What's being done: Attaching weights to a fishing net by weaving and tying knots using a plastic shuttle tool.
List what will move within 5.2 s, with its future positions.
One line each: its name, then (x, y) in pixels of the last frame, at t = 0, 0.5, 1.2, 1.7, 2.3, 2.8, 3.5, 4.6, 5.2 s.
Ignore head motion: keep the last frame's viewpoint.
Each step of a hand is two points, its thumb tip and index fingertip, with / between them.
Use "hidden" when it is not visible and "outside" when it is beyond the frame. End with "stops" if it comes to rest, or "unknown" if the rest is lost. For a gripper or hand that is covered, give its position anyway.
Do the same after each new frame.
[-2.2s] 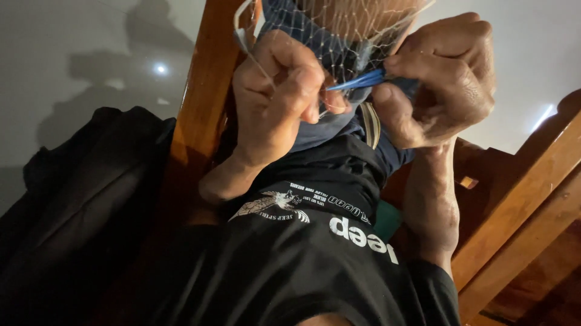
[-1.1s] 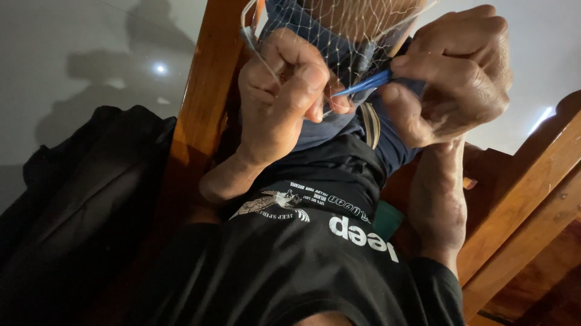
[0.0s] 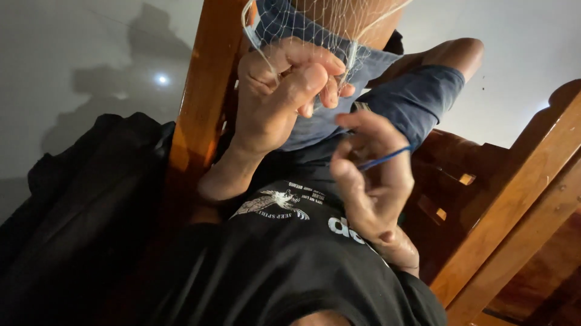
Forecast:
blue plastic netting shuttle: (377, 162) (348, 208) (533, 237) (487, 87) (368, 74) (365, 68) (404, 40) (253, 193) (324, 145)
white fishing net with weights: (318, 25) (309, 31) (318, 37) (289, 14) (286, 13) (294, 14) stops
left hand: (320, 71)/(339, 72) (316, 74)/(335, 85) (350, 107)/(352, 98) (285, 74)/(283, 73) (275, 77)/(285, 80) (279, 74)/(288, 75) (282, 77)/(296, 83) (289, 75)/(315, 77) (295, 75)/(300, 76)
right hand: (339, 162)/(357, 121) (317, 186)/(312, 179) (478, 214)/(464, 225) (446, 106)/(468, 45) (368, 57)/(359, 55) (367, 68)/(368, 56) (409, 3)/(391, 26) (260, 211)/(237, 216) (332, 153)/(321, 156)

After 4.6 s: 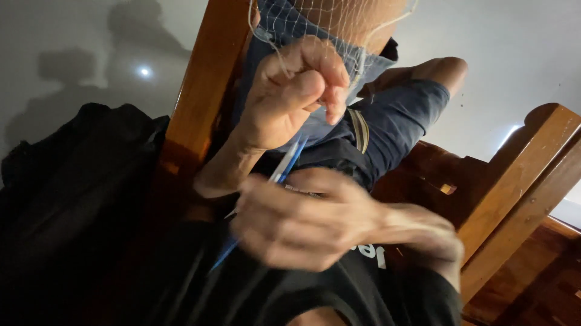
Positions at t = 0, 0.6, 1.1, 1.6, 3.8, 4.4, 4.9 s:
blue plastic netting shuttle: (268, 195) (343, 152) (360, 102) (500, 227) (522, 116) (286, 201) (392, 74)
white fishing net with weights: (327, 24) (326, 26) (330, 24) (324, 22) (316, 23) (312, 19) (321, 12)
left hand: (320, 82)/(340, 86) (324, 82)/(326, 84) (332, 90)/(329, 91) (329, 93)/(324, 97) (316, 88)/(314, 80) (323, 107)/(307, 90) (303, 66)/(309, 76)
right hand: (274, 213)/(251, 218) (351, 160)/(340, 162) (372, 98)/(370, 83) (461, 202)/(501, 209) (518, 121)/(485, 126) (283, 186)/(279, 161) (414, 37)/(423, 51)

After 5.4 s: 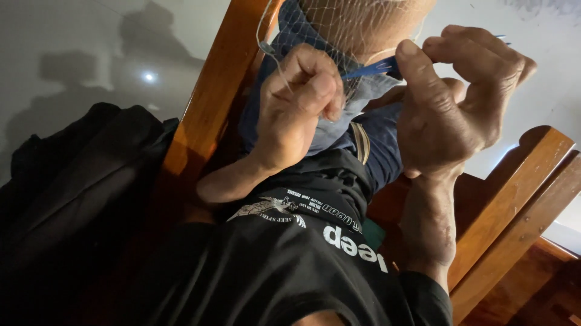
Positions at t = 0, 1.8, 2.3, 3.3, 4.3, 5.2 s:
blue plastic netting shuttle: (413, 60) hidden (319, 199) (409, 170) (397, 39) (408, 33)
white fishing net with weights: (336, 27) (349, 18) (342, 21) (315, 16) (312, 24) (308, 22)
left hand: (329, 84)/(330, 92) (337, 76)/(331, 89) (347, 68)/(339, 87) (299, 77)/(300, 68) (288, 73)/(309, 68) (284, 79)/(309, 78)

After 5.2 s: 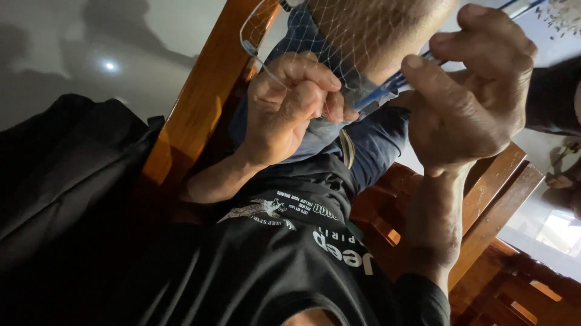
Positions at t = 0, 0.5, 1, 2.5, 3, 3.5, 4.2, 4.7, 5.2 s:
blue plastic netting shuttle: (436, 57) (341, 128) (218, 231) (550, 161) outside (512, 185) (440, 49) (389, 169) (443, 183)
white fishing net with weights: (340, 36) (375, 31) (369, 41) (352, 38) (341, 43) (335, 39) (335, 42) (335, 40) (341, 46)
left hand: (312, 90)/(333, 89) (327, 94)/(333, 95) (348, 131)/(353, 97) (338, 95)/(345, 100) (330, 99)/(336, 103) (325, 92)/(330, 101) (328, 100)/(332, 102) (335, 102)/(336, 106) (335, 104)/(335, 108)
right hand: (424, 51)/(410, 64) (345, 143)/(335, 111) (199, 226)/(184, 230) outside (498, 223)/outside (495, 112)/(450, 156) (392, 48)/(382, 66) (362, 185)/(354, 179) (469, 137)/(487, 142)

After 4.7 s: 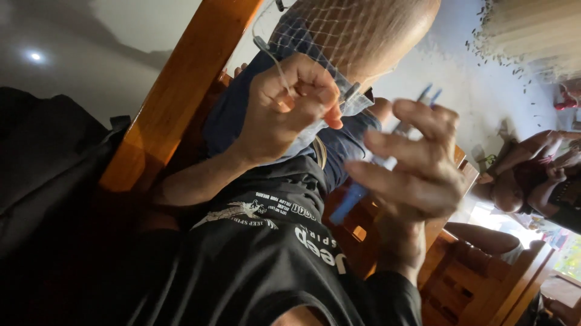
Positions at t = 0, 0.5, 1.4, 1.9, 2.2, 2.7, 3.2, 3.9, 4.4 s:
blue plastic netting shuttle: (383, 158) (416, 174) (422, 117) (377, 164) (354, 177) (352, 187) (374, 194) (303, 179) (372, 121)
white fishing net with weights: (334, 36) (337, 43) (330, 46) (344, 48) (345, 51) (348, 47) (353, 41) (365, 54) (361, 52)
left hand: (333, 95)/(331, 101) (331, 98)/(330, 102) (325, 102)/(322, 100) (327, 98)/(322, 97) (327, 98)/(323, 97) (351, 91)/(353, 86) (338, 81)/(339, 89) (342, 125)/(341, 116) (340, 93)/(336, 100)
right hand: (357, 176)/(351, 169) (436, 132)/(451, 136) (389, 113)/(381, 118) (351, 155)/(337, 155) (325, 156)/(314, 155) (326, 168)/(312, 161) (351, 178)/(337, 177) (308, 164)/(300, 148) (371, 119)/(383, 107)

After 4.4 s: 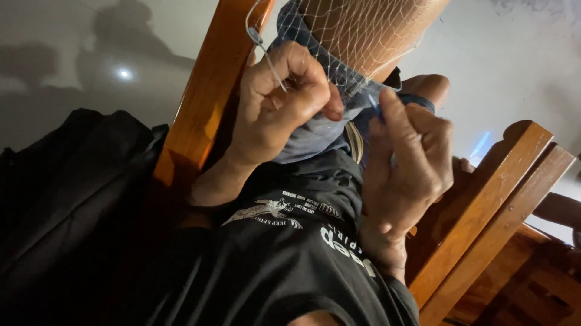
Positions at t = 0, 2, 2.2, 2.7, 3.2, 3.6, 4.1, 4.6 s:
blue plastic netting shuttle: (379, 113) (354, 100) (348, 91) (317, 145) (402, 193) (414, 210) (450, 178) (551, 210)
white fishing net with weights: (345, 36) (351, 29) (339, 29) (344, 34) (342, 34) (349, 35) (339, 34) (321, 17)
left hand: (325, 88)/(322, 95) (339, 91)/(328, 101) (329, 93)/(322, 101) (339, 101)/(336, 107) (312, 91)/(326, 103) (338, 112)/(334, 110) (371, 118)/(363, 104) (286, 64)/(295, 68)
right hand: (380, 110)/(388, 97) (345, 124)/(346, 87) (348, 105)/(359, 72) (264, 207)/(248, 211) (363, 162)/(408, 137) (376, 162)/(361, 160) (418, 148)/(395, 144) (399, 262)/outside

